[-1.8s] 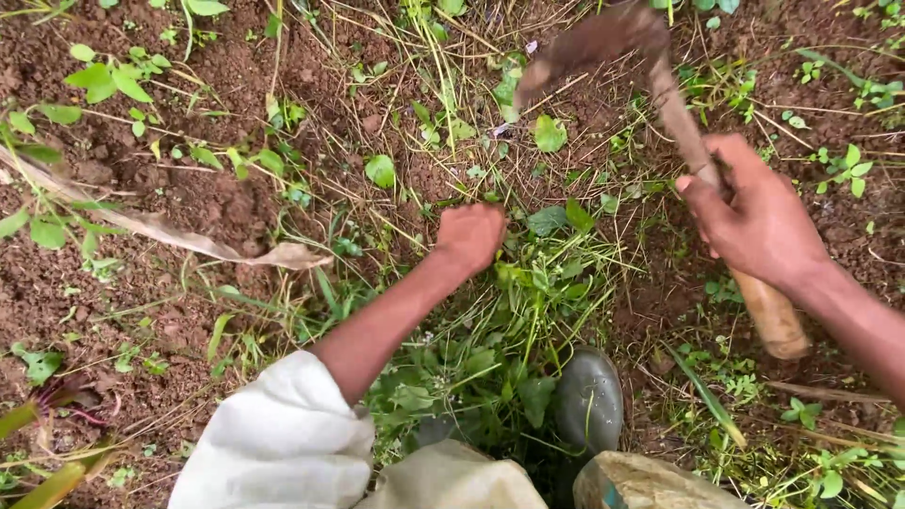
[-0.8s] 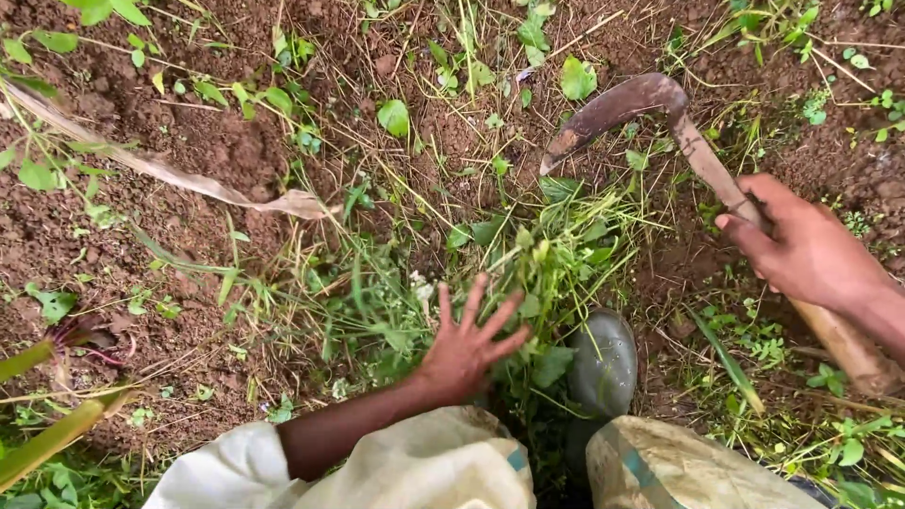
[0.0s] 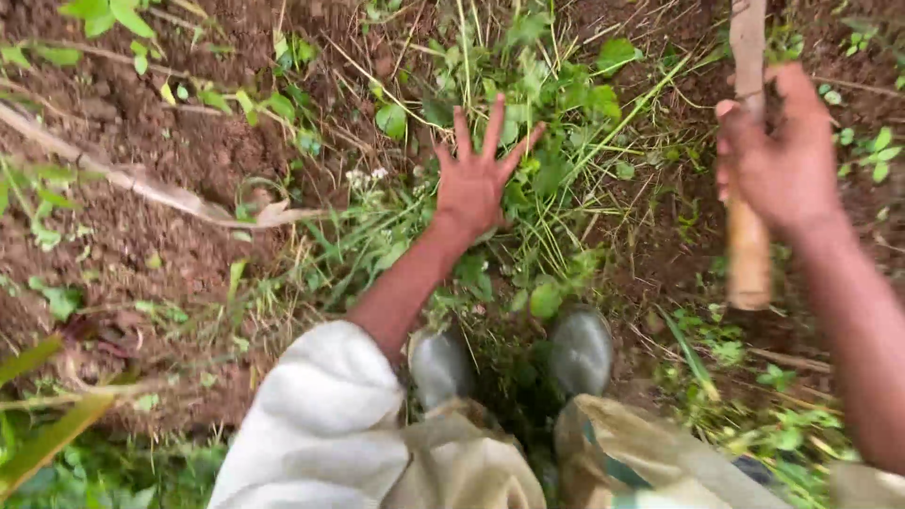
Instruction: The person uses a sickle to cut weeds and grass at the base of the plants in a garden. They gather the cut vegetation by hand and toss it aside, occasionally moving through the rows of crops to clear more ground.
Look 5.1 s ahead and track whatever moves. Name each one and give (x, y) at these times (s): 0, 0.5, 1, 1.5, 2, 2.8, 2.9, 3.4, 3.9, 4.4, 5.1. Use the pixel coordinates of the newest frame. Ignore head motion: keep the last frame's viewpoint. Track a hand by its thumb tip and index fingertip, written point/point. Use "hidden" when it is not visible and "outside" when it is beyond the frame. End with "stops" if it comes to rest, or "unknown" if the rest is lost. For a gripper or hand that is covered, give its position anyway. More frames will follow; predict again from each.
sickle with wooden handle: (748, 49) (875, 177) outside outside outside (717, 301) (686, 261) outside outside outside outside
bunch of leafy cut weeds: (516, 177) (444, 313) (481, 425) outside outside hidden hidden hidden hidden hidden hidden
left hand: (499, 213)/(540, 132) (412, 360)/(415, 333) (499, 486)/(478, 414) outside outside outside outside (249, 227)/(258, 175) (219, 63)/outside outside (145, 47)/outside
right hand: (727, 115)/(737, 105) (854, 285)/(854, 280) outside outside outside (791, 433)/(779, 356) (746, 383)/(746, 308) (596, 32)/(602, 25) outside outside (586, 15)/(588, 9)

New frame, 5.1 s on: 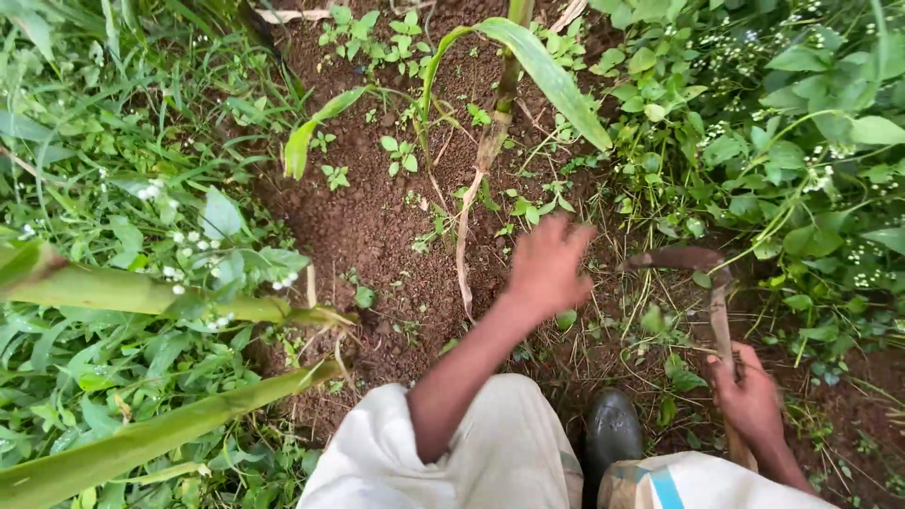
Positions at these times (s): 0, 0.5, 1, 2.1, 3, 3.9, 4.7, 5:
sickle with wooden handle: (720, 318) (702, 358) (720, 292) (687, 322) stops
long narrow dry maize leaf: (462, 240) (484, 252) (528, 256) (472, 250) (458, 324) (498, 336) (530, 365) (545, 349)
broad dry maize leaf: hidden hidden hidden outside (754, 95) (757, 343) (647, 405) (644, 380)
left hand: (572, 282)/(588, 228) (496, 187)/(508, 191) (569, 326)/(552, 302) (479, 254)/(488, 222) (482, 315)/(459, 268) (514, 342)/(508, 301) (514, 260)/(518, 234) (531, 250)/(544, 234)
right hand: (714, 359)/(712, 355) (697, 395)/(699, 381) (713, 350)/(712, 334) outside (609, 161)/(597, 184) (695, 385)/(694, 391) (521, 252)/(513, 266) (614, 141)/(582, 115)

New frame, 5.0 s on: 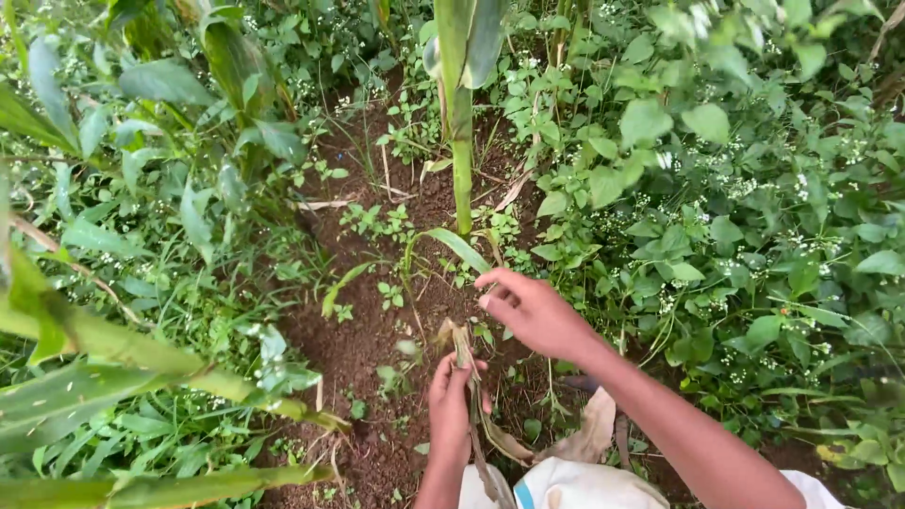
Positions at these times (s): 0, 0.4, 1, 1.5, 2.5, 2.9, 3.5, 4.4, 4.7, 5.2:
long narrow dry maize leaf: (475, 431) (494, 408) (503, 393) (508, 408) (485, 497) (529, 337) (718, 258) outside outside hidden
broad dry maize leaf: (544, 452) (570, 437) outside outside outside (696, 502) (803, 450) (564, 453) outside hidden
green maize leaf with dry edges: hidden hidden outside (697, 30) (732, 459) (737, 341) (853, 346) (532, 391) (393, 420) outside
left hand: (464, 364)/(474, 353) (475, 338)/(483, 332) (498, 335)/(502, 336) (494, 340)/(499, 339) (484, 400)/(491, 396) (578, 323)/(525, 313) (713, 283)/(713, 330) (467, 427)/(460, 405) (375, 507)/(352, 477) unknown
right hand: (486, 302)/(473, 288) (548, 104)/(533, 88) (520, 3)/outside (532, 59)/(527, 70) (586, 373)/(576, 369) (589, 290)/(575, 287) (891, 346)/(848, 305) outside outside outside

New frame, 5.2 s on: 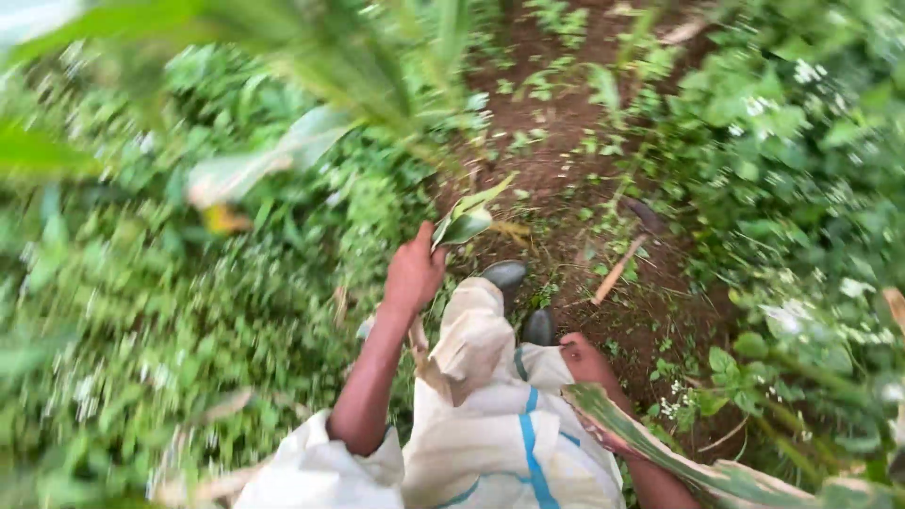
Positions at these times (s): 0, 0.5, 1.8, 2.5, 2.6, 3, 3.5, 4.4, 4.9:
sickle with wooden handle: (632, 249) (632, 249) (632, 249) (632, 249) (632, 249) (632, 249) (632, 249) (634, 243) (608, 280)
long narrow dry maize leaf: (420, 346) (305, 488) outside outside outside hidden hidden hidden hidden
broad dry maize leaf: (441, 382) (411, 430) (297, 465) (297, 465) (297, 465) (297, 465) hidden hidden hidden
green maize leaf with dry edges: (450, 233) (247, 483) outside outside outside hidden hidden hidden hidden
left hand: (445, 251)/(432, 230) (253, 405)/(245, 403) (190, 480)/(131, 494) (375, 399)/(370, 383) (404, 397)/(399, 379) (499, 371)/(495, 360) (537, 286)/(542, 282) (580, 243)/(573, 238) (646, 246)/(663, 239)
right hand: (561, 355)/(558, 348) (525, 346)/(525, 345) (476, 348)/(476, 349) (511, 342)/(514, 343) (548, 348)/(548, 346) (616, 367)/(612, 366) (611, 315)/(611, 316) (594, 282)/(605, 280) (614, 267)/(626, 267)

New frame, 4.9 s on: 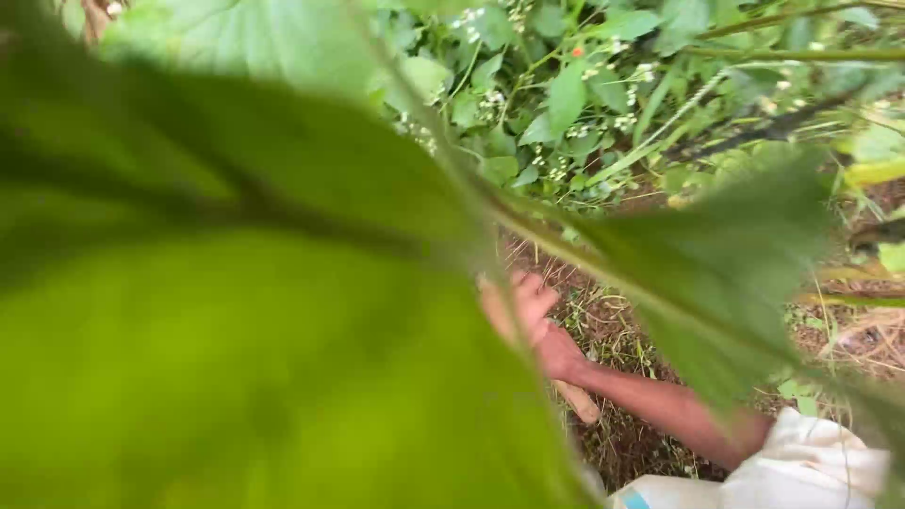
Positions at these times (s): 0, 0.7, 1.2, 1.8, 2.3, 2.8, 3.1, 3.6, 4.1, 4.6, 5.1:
sickle with wooden handle: (554, 379) (586, 360) (634, 346) (644, 382) (629, 373) (656, 348) (640, 345) (648, 347) (716, 293) (697, 267) (747, 288)
bunch of long grass and weed stems: hidden hidden hidden hidden hidden (703, 127) (703, 127) (703, 127) (649, 117) (639, 136) (639, 143)
left hand: (513, 290)/(510, 258) (497, 89)/(470, 26) (571, 209)/(594, 163) (628, 143)/(642, 94) (562, 144)/(540, 122) (571, 154)/(556, 118) (669, 206)/(684, 176) (734, 183)/(776, 169) (659, 164)/(657, 155) (653, 187)/(642, 182) (655, 194)/(641, 192)
right hand: (526, 342)/(531, 317) (639, 428)/(625, 410) (657, 416)/(654, 373) (673, 468)/(675, 423) (657, 451)/(648, 418) (668, 431)/(667, 395) (657, 418)/(652, 388) (656, 402)/(649, 392) (691, 344)/(699, 349) (682, 308)/(682, 296) (691, 319)/(696, 314)

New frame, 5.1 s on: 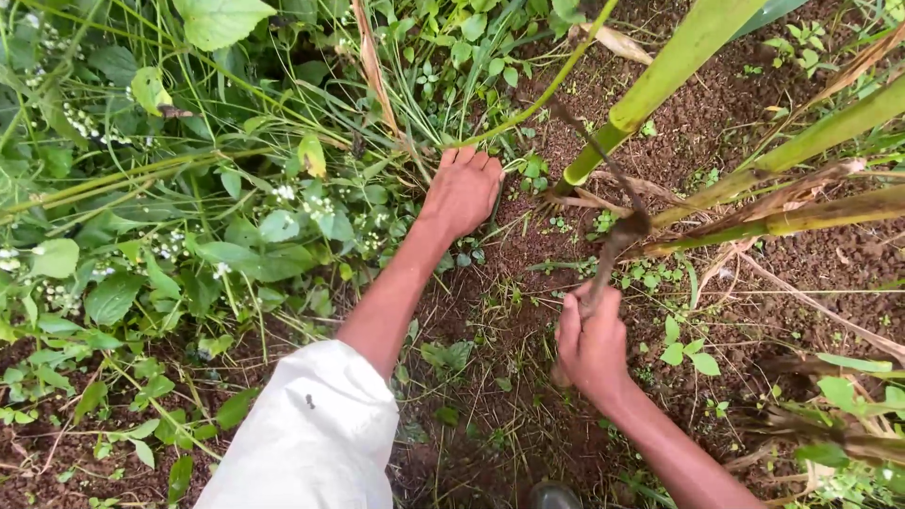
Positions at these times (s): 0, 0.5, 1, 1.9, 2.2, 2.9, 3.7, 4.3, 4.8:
sickle with wooden handle: (611, 252) (589, 246) (578, 259) (567, 233) (541, 209) (547, 203) (482, 280) (574, 225) (576, 241)
bunch of long grass and weed stems: (452, 141) (424, 163) (385, 166) (397, 132) (375, 161) (366, 195) (355, 212) (373, 219) (368, 226)
left hand: (498, 184)/(487, 185) (466, 207)/(453, 206) (453, 218)/(424, 193) (441, 165)/(449, 113) (414, 184)/(396, 155) (379, 213)/(393, 208) (402, 260)/(394, 223) (406, 265)/(394, 273) (390, 272)/(390, 260)
right hand: (565, 307)/(568, 299) (563, 317)/(559, 303) (560, 323)/(558, 313) (552, 299)/(546, 279) (537, 265)/(533, 245) (499, 271)/(491, 255) (495, 335)/(488, 321) (564, 302)/(556, 274) (542, 316)/(534, 301)

